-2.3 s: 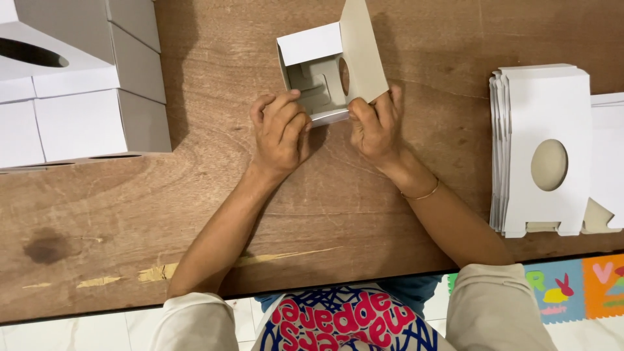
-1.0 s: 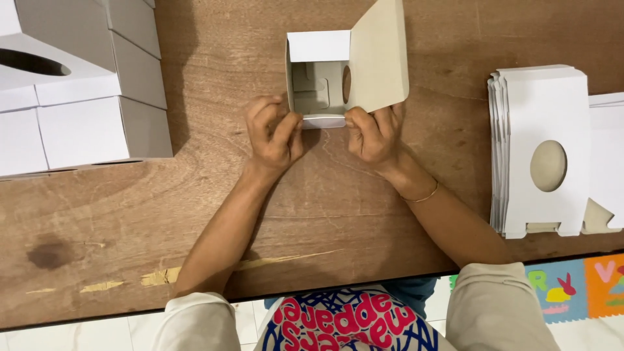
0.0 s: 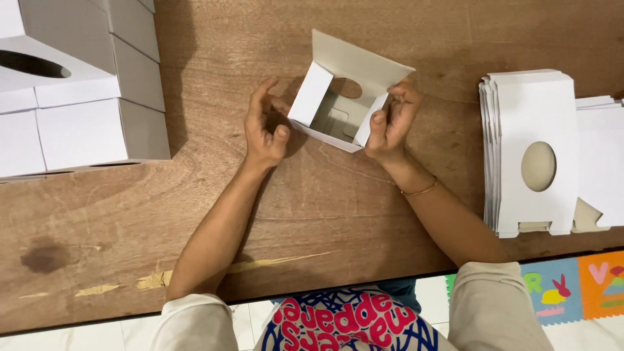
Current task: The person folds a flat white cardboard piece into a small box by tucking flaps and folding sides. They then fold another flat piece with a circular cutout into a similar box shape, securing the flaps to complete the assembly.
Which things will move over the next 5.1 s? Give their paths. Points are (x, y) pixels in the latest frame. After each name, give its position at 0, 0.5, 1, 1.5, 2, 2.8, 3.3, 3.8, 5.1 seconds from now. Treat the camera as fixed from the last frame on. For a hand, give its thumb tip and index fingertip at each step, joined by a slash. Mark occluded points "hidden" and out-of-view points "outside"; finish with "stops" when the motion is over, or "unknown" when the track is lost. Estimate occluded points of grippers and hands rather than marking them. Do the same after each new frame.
small white cardboard box with oval cutout: (337, 107) (353, 116) (350, 116) (347, 131) (355, 154) (373, 166) (374, 168) (366, 188) (365, 188)
left hand: (285, 129)/(274, 78) (289, 126)/(303, 85) (299, 130)/(301, 77) (334, 105)/(314, 57) (345, 131)/(340, 119) (359, 148)/(360, 138) (365, 149)/(366, 138) (351, 164)/(361, 149) (359, 159)/(360, 152)
right hand: (377, 114)/(391, 88) (423, 83)/(418, 48) (396, 92)/(381, 81) (389, 101)/(383, 89) (368, 124)/(373, 110) (377, 145)/(378, 139) (383, 146)/(381, 136) (370, 154)/(375, 150) (371, 156)/(374, 151)

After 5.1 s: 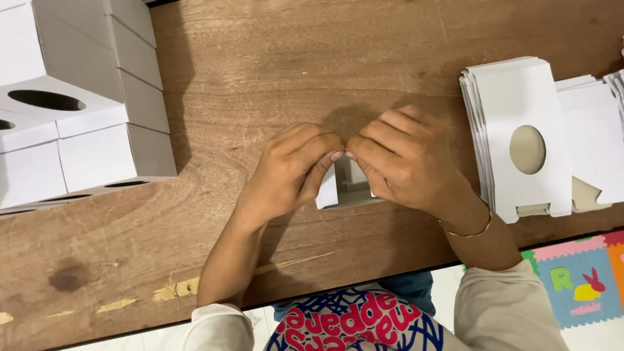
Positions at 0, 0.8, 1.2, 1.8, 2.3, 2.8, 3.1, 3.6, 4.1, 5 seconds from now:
small white cardboard box with oval cutout: (348, 180) (348, 171) (344, 170) (337, 172) (337, 171) (336, 169) (338, 173) (336, 167) (332, 172) (334, 175)
left hand: (340, 154)/(340, 147) (342, 148)/(341, 137) (332, 148)/(333, 135) (321, 146)/(333, 133) (324, 149)/(331, 134) (319, 147)/(328, 134) (327, 146)/(334, 136) (323, 142)/(328, 133) (322, 147)/(331, 131) (332, 151)/(336, 138)
right hand: (352, 151)/(353, 146) (353, 141)/(355, 135) (349, 142)/(356, 137) (348, 142)/(349, 137) (344, 140)/(349, 133) (349, 141)/(353, 136) (349, 145)/(349, 140) (349, 137)/(355, 134) (348, 139)/(351, 135) (353, 148)/(353, 144)

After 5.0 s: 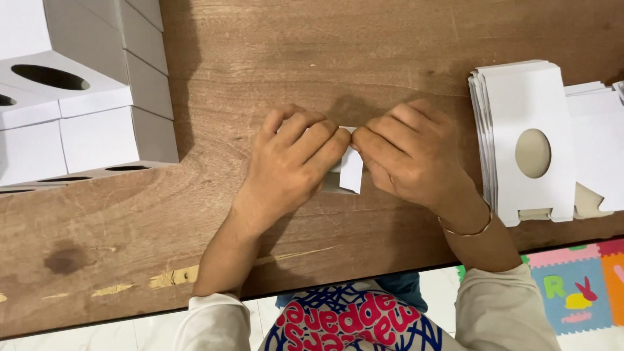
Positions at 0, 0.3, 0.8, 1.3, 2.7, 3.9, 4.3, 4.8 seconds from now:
small white cardboard box with oval cutout: (340, 168) (340, 163) (344, 165) (345, 167) (357, 153) (349, 128) (348, 113) (352, 97)
left hand: (339, 144)/(345, 130) (337, 146)/(344, 131) (340, 150)/(344, 135) (344, 148)/(346, 139) (326, 134)/(327, 127) (298, 110)/(304, 105) (300, 106)/(302, 103) (315, 105)/(314, 98)
right hand: (360, 142)/(361, 137) (362, 137)/(365, 133) (373, 145)/(372, 140) (368, 144)/(363, 137) (378, 131)/(392, 127) (390, 115)/(395, 106) (396, 113)/(390, 103) (397, 102)/(397, 99)

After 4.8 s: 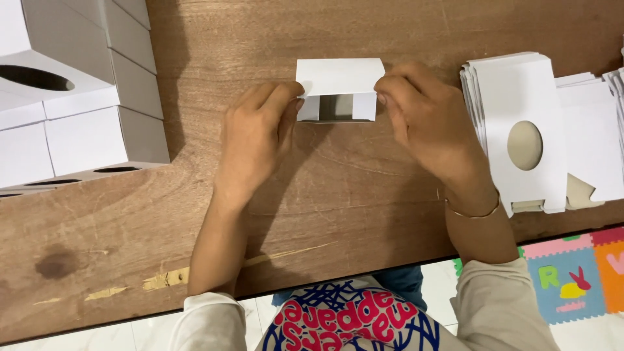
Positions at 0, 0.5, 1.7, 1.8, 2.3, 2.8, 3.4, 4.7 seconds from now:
small white cardboard box with oval cutout: (338, 91) (337, 87) (334, 85) (334, 86) (333, 85) (334, 86) (331, 100) (328, 79)
left hand: (301, 99)/(299, 92) (302, 102)/(303, 98) (300, 111)/(306, 102) (294, 112)/(304, 107) (288, 116)/(297, 117) (314, 126)/(300, 117) (342, 168)/(317, 84) (305, 112)/(300, 108)
right hand: (384, 94)/(383, 91) (373, 98)/(374, 95) (379, 104)/(367, 99) (377, 104)/(368, 99) (374, 111)/(370, 106) (347, 118)/(359, 72) (343, 137)/(343, 121) (317, 110)/(322, 109)

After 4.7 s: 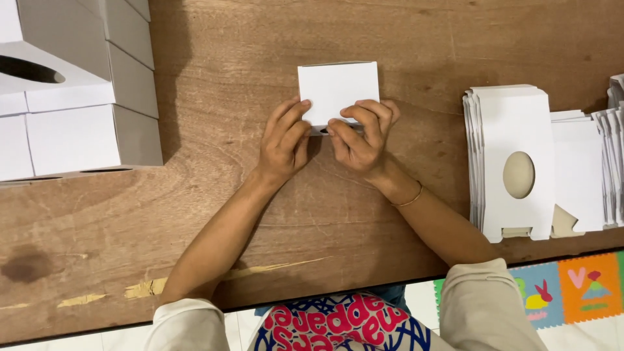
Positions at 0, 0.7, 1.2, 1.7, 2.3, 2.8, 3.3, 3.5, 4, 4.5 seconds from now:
small white cardboard box with oval cutout: (338, 96) (337, 95) (330, 94) (325, 93) (322, 96) stops
left hand: (311, 126)/(307, 121) (318, 124)/(314, 120) (313, 123)/(310, 122) (318, 122)/(315, 122) (319, 125)/(317, 124) (321, 127)/(320, 125) (316, 123)/(314, 124) (312, 123)/(309, 122) (308, 123)/(303, 121) (305, 122)/(302, 121)
right hand: (325, 126)/(330, 126) (324, 125)/(329, 125) (326, 125)/(330, 122) (324, 122)/(326, 121) (320, 125)/(325, 125) (320, 126)/(324, 124) (325, 125)/(332, 123) (334, 124)/(341, 122) (340, 121)/(346, 120) (347, 114)/(352, 118)

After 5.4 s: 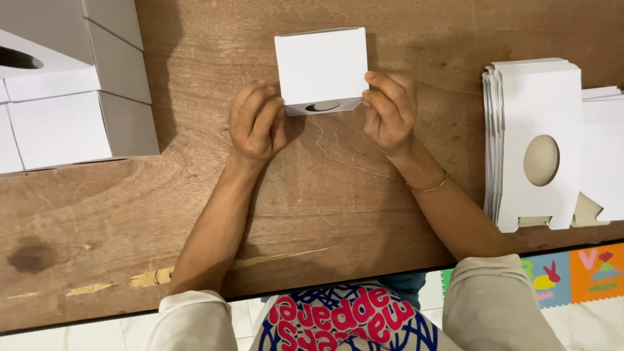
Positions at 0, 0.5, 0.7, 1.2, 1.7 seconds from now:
left hand: (281, 101)/(280, 99) (286, 99)/(286, 103) (287, 98)/(286, 102) (300, 98)/(300, 97) (313, 97)/(312, 97)
right hand: (361, 91)/(364, 93) (361, 94)/(365, 92) (360, 95)/(364, 93) (345, 91)/(350, 96) (335, 92)/(338, 98)

